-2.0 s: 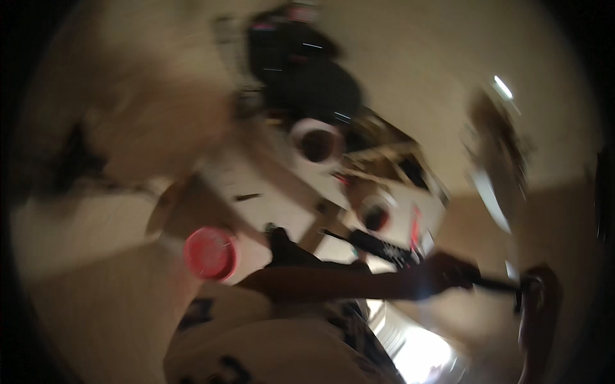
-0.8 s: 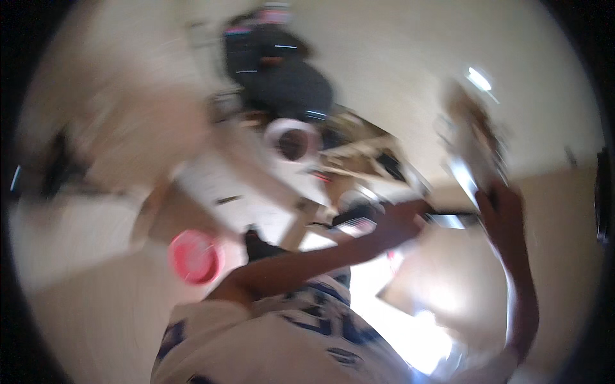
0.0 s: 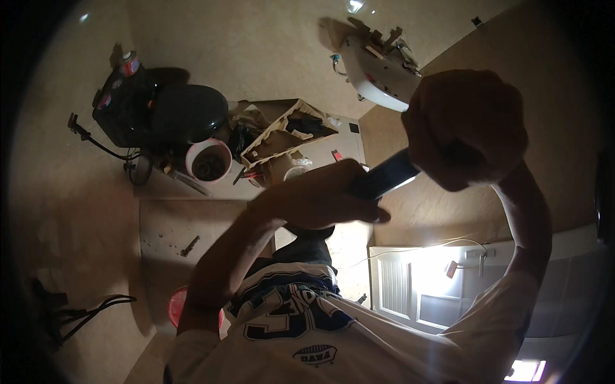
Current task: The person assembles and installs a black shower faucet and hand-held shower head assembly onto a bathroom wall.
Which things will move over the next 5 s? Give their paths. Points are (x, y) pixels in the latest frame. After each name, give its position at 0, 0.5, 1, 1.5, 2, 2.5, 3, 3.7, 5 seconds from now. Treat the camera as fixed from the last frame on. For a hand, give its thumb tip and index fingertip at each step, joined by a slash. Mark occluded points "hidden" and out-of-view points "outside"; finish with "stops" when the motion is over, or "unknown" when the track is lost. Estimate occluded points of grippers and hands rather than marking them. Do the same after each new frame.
black bidet sprayer head: (394, 171) (430, 207) (372, 251) (400, 229) (404, 220) (415, 212) (401, 234) (385, 233) (432, 181)
black coiled hose: (312, 230) (354, 209) (336, 205) (344, 198) (336, 244) (369, 185) (353, 190) (335, 179) (374, 212)
small white plastic cap: hidden hidden (337, 202) (352, 188) (365, 187) (390, 173) (365, 188) (341, 161) (392, 200)
left hand: (378, 219)/(358, 213) (384, 233)/(368, 212) (362, 216)/(347, 197) (372, 202)/(367, 187) (386, 209)/(378, 203) (382, 192)/(369, 178) (370, 196)/(355, 207) (370, 181)/(368, 165) (398, 220)/(372, 219)
right hand: (418, 119)/(445, 134) (418, 162)/(418, 142) (355, 216)/(352, 181) (369, 203)/(358, 174) (373, 198)/(362, 173) (392, 173)/(391, 155) (384, 195)/(383, 186) (371, 174)/(371, 182) (467, 128)/(458, 127)

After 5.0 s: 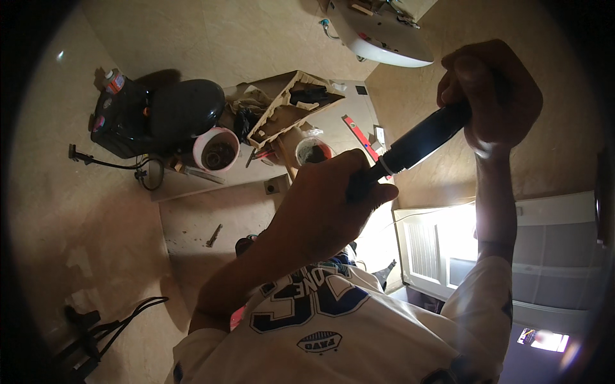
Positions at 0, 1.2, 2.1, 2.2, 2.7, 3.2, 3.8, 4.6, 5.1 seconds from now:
black bidet sprayer head: (428, 136) (416, 193) (401, 203) (408, 195) (403, 188) (414, 206) (423, 217) (475, 128) (457, 126)
black coiled hose: (363, 182) (329, 169) (319, 164) (322, 166) (349, 201) (365, 161) (366, 165) (397, 143) (381, 156)
small white plastic cap: (385, 166) (346, 139) (329, 146) (337, 127) (381, 116) (408, 143) hidden hidden hidden
left hand: (394, 190)/(363, 191) (325, 135)/(344, 159) (306, 124)/(342, 149) (305, 111)/(346, 138) (380, 150)/(371, 94) (401, 173)/(396, 135) (416, 175)/(414, 130) (407, 163)/(395, 126) (406, 169)/(388, 133)
right hand: (462, 57)/(451, 58) (364, 134)/(364, 135) (338, 153)/(340, 140) (358, 139)/(353, 124) (394, 124)/(383, 106) (420, 149)/(413, 137) (432, 160)/(429, 140) (496, 139)/(523, 106) (485, 136)/(502, 88)

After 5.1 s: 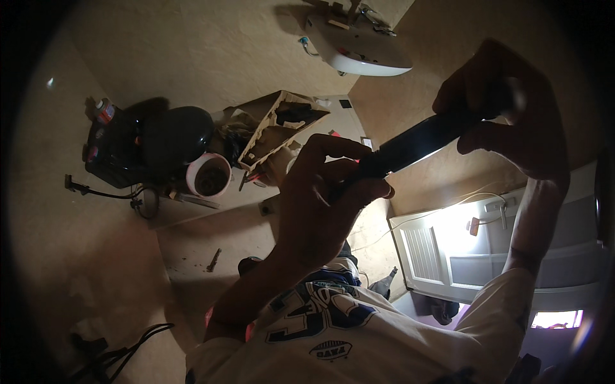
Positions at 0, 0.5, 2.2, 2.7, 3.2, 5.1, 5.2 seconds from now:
black bidet sprayer head: (428, 137) (438, 149) hidden (394, 238) (283, 203) (226, 332) (215, 327)
black coiled hose: (357, 175) (366, 174) (312, 244) (309, 233) (259, 249) hidden hidden
left hand: (383, 184)/(363, 152) (377, 188)/(365, 162) (318, 217)/(323, 200) (361, 249)/(361, 240) (299, 208)/(296, 208) (232, 319)/(235, 315) (206, 310)/(210, 309)
right hand: (458, 142)/(468, 93) (477, 154)/(439, 56) (382, 202)/(412, 188) (368, 260)/(399, 228) (271, 211)/(276, 194) (197, 359)/outside (195, 337)/(211, 366)

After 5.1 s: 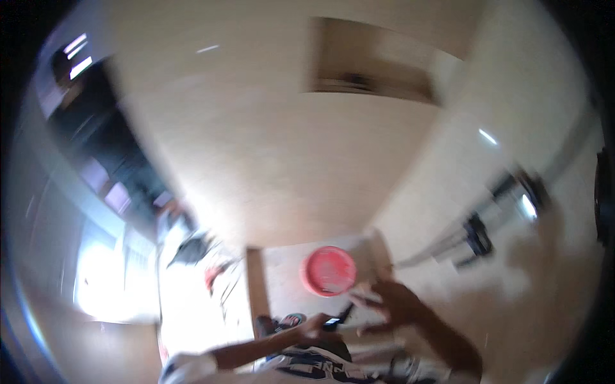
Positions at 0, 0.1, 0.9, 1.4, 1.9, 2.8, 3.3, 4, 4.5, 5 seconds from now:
black bidet sprayer head: (336, 320) (346, 323) (410, 327) (475, 311) (551, 170) (538, 169) (560, 209) (479, 332) (483, 369) (473, 365)
black coiled hose: hidden hidden (356, 354) (434, 346) (495, 244) (492, 229) (514, 249) (468, 322) (420, 368) (404, 367)
left hand: (329, 336)/(326, 334) (351, 342)/(348, 337) (415, 328)/(407, 329) (455, 334)/(456, 321) (486, 275)/(482, 273) (493, 245)/(487, 240) (528, 255)/(522, 223) (476, 350)/(460, 352) (464, 375)/(463, 380) (451, 378)/outside
right hand: (367, 314)/(364, 285) (364, 338)/(356, 308) (416, 323)/(424, 323) (494, 304)/(497, 294) (555, 154)/(561, 159) (540, 155)/(545, 149) (568, 192)/(569, 198) (483, 320)/(495, 318) (489, 361)/(488, 345) (484, 358)/(472, 356)

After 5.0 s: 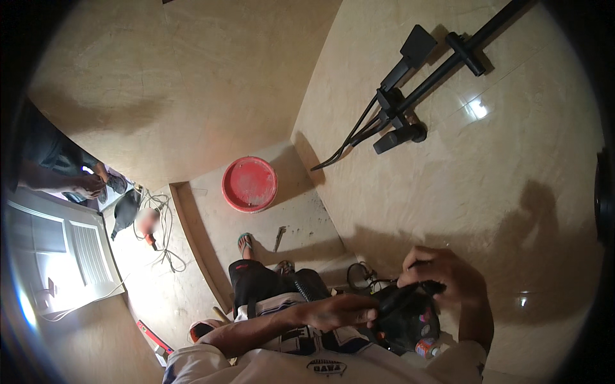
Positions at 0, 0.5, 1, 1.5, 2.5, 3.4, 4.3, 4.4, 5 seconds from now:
black bidet sprayer head: (408, 296) (389, 155) (382, 71) (384, 71) (463, 99) (322, 246) (292, 201) (283, 197) (253, 190)
black coiled hose: (307, 285) (319, 268) (257, 254) (254, 254) (283, 272) (290, 246) (265, 99) (255, 113) (236, 171)
left hand: (376, 312)/(381, 319) (326, 240)/(338, 262) (313, 246)/(322, 244) (321, 244)/(324, 249) (327, 258)/(329, 258) (289, 228)/(295, 242) (257, 91)/(269, 98) (248, 103)/(261, 106) (232, 162)/(234, 162)
right hand: (426, 287)/(404, 282) (400, 157)/(405, 157) (380, 61)/(392, 70) (382, 59)/(395, 67) (480, 84)/(482, 65) (321, 255)/(322, 243) (291, 166)/(289, 165) (284, 164)/(280, 164) (251, 179)/(256, 170)

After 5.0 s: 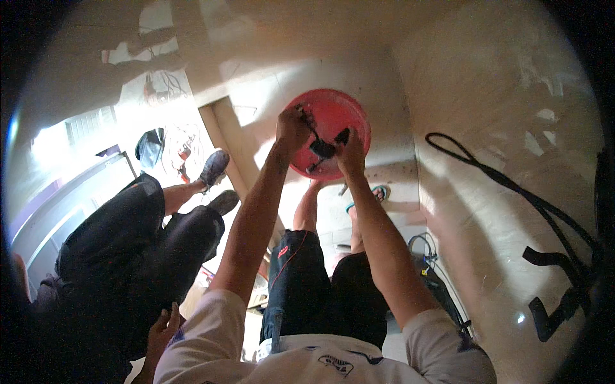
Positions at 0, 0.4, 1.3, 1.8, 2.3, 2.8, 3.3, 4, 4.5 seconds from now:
black bidet sprayer head: (341, 137) (361, 138) hidden hidden hidden (405, 158) stops
black coiled hose: (322, 149) (348, 138) (379, 145) stops
black rectangular hand shower with hose: hidden hidden hidden hidden outside outside outside hidden (492, 374)
left hand: (315, 113)/(318, 110) (325, 109)/(318, 113) (553, 198)/(555, 182) unknown
right hand: (343, 142)/(356, 126) (361, 139)/(366, 123) (450, 245)/(465, 234) unknown

